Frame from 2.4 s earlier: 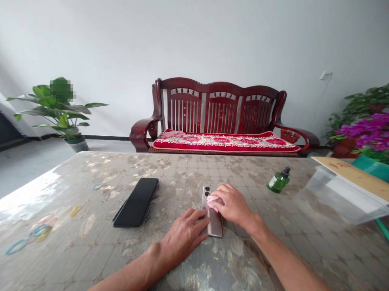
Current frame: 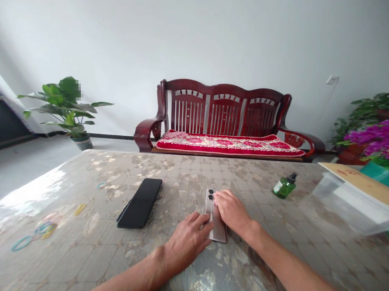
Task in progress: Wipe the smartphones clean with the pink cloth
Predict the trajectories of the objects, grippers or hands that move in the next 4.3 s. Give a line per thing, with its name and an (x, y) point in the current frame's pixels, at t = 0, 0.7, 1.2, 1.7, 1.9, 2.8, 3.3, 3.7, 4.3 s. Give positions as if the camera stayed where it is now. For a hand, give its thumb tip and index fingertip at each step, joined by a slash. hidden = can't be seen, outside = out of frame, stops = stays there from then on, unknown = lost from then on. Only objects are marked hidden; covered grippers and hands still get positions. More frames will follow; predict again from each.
small pink cloth: (215, 199) (215, 193) (208, 193) (210, 198) (213, 206) (219, 196) (218, 200) (218, 204) (218, 198)
left hand: (209, 240)/(215, 229) (210, 241)/(215, 230) (211, 241)/(214, 231) (210, 240)/(214, 230) (209, 238)/(213, 231) (202, 228)/(211, 224) (212, 242)/(211, 224) (215, 239)/(213, 224) (214, 232)/(222, 216)
right hand: (217, 201)/(212, 200) (216, 193)/(213, 195) (209, 192)/(207, 196) (212, 202)/(210, 206) (215, 208)/(212, 211) (221, 197)/(215, 198) (219, 200)/(214, 200) (223, 207)/(213, 206) (220, 199)/(212, 192)

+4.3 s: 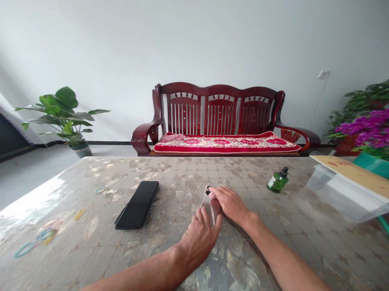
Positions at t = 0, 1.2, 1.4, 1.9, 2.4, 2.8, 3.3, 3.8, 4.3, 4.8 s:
rose-gold smartphone with black screen: (210, 211) (206, 202) (206, 202) (205, 202) (206, 200) (206, 199) (207, 194) (207, 197) (208, 195) (204, 195)
small pink cloth: (213, 196) (209, 193) (200, 199) (207, 190) (219, 182) (221, 185) (224, 180) (212, 190) (209, 185) (210, 182)
left hand: (210, 229)/(218, 212) (193, 210)/(198, 208) (194, 208)/(198, 210) (192, 206)/(196, 205) (192, 206)/(195, 204) (194, 208)/(197, 206) (192, 203)/(194, 204) (206, 198)/(203, 200) (207, 191)/(207, 192) (201, 188)/(203, 187)
right hand: (215, 196)/(208, 191) (214, 194)/(205, 192) (207, 203)/(195, 198) (214, 196)/(204, 190) (225, 185)/(217, 181) (223, 186)/(218, 183) (224, 184)/(220, 180) (214, 194)/(208, 188) (222, 194)/(209, 184) (223, 191)/(210, 181)

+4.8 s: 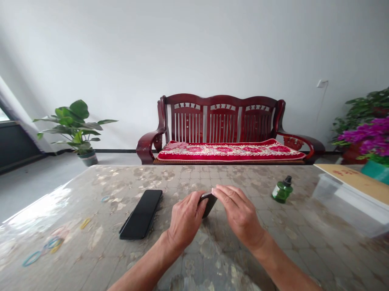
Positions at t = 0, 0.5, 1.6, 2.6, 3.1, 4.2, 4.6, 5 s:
rose-gold smartphone with black screen: (208, 205) (208, 204) (211, 211) (203, 212) (204, 217) (219, 233) (221, 230) (222, 230)
small pink cloth: (213, 192) (216, 189) (212, 192) (221, 201) (227, 194) (218, 198) (219, 198) (218, 208)
left hand: (204, 197)/(206, 196) (205, 197)/(206, 196) (210, 198)/(205, 203) (187, 215)/(191, 210) (190, 219)/(192, 214) (210, 263)/(217, 239) (212, 262)/(218, 239) (214, 259)/(220, 239)
right hand: (226, 200)/(213, 190) (227, 197)/(213, 188) (220, 199)/(212, 189) (230, 206)/(218, 199) (227, 197)/(222, 192) (219, 200)/(214, 195) (222, 198)/(216, 194) (223, 206)/(215, 209)

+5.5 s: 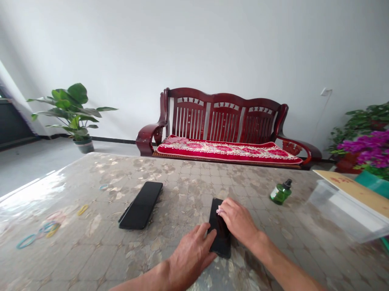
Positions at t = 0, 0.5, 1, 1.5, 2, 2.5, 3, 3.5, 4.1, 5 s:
rose-gold smartphone with black screen: (220, 227) (219, 227) (221, 227) (216, 221) (214, 220) stops
small pink cloth: (219, 210) (219, 212) (216, 202) (207, 198) (207, 207) (212, 207) (213, 202) (215, 200) (215, 204) (210, 203)
left hand: (212, 254)/(218, 236) (213, 255)/(218, 237) (213, 254)/(219, 242) (211, 248)/(214, 231) (210, 248)/(210, 232) (210, 246)/(212, 230) (209, 246)/(212, 230) (210, 247)/(212, 231) (210, 246)/(212, 232) (208, 244)/(209, 236)
right hand: (221, 209)/(219, 214) (222, 215)/(214, 212) (219, 207)/(211, 207) (209, 199)/(204, 200) (210, 208)/(203, 209) (215, 209)/(207, 209) (218, 205)/(210, 205) (219, 204)/(211, 202) (219, 209)/(210, 206) (212, 206)/(206, 206)

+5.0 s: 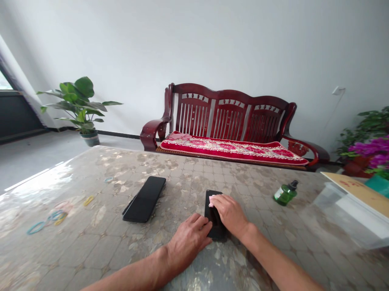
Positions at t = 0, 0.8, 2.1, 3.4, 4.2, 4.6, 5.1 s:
small pink cloth: (212, 200) (209, 204) (220, 209) (213, 204) (208, 204) (216, 199) (219, 199)
right hand: (214, 204)/(208, 203) (212, 207)/(205, 207) (226, 213)/(215, 211) (217, 208)/(209, 207) (211, 208)/(205, 208) (219, 203)/(211, 202) (223, 202)/(212, 199)

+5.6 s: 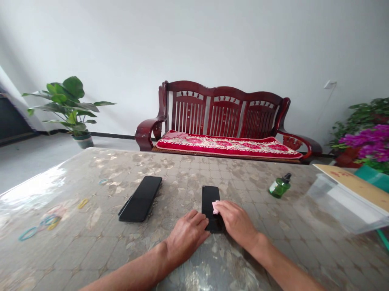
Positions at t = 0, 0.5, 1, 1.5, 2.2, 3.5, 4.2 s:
rose-gold smartphone with black screen: (212, 209) (209, 203) (210, 203) (207, 206) (205, 199) (211, 208) (212, 208)
small pink cloth: (216, 207) (214, 204) (214, 204) (212, 202) (215, 196) (213, 199) (213, 192)
left hand: (207, 232)/(207, 229) (205, 225)/(206, 222) (195, 194)/(213, 194) (195, 200)/(210, 191) (206, 214)/(198, 200) (209, 230)/(209, 225) (209, 230)/(208, 224)
right hand: (221, 211)/(211, 209) (219, 207)/(211, 208) (217, 206)/(211, 208) (216, 206)/(212, 208) (219, 199)/(211, 197) (218, 202)/(208, 200) (215, 194)/(208, 192)

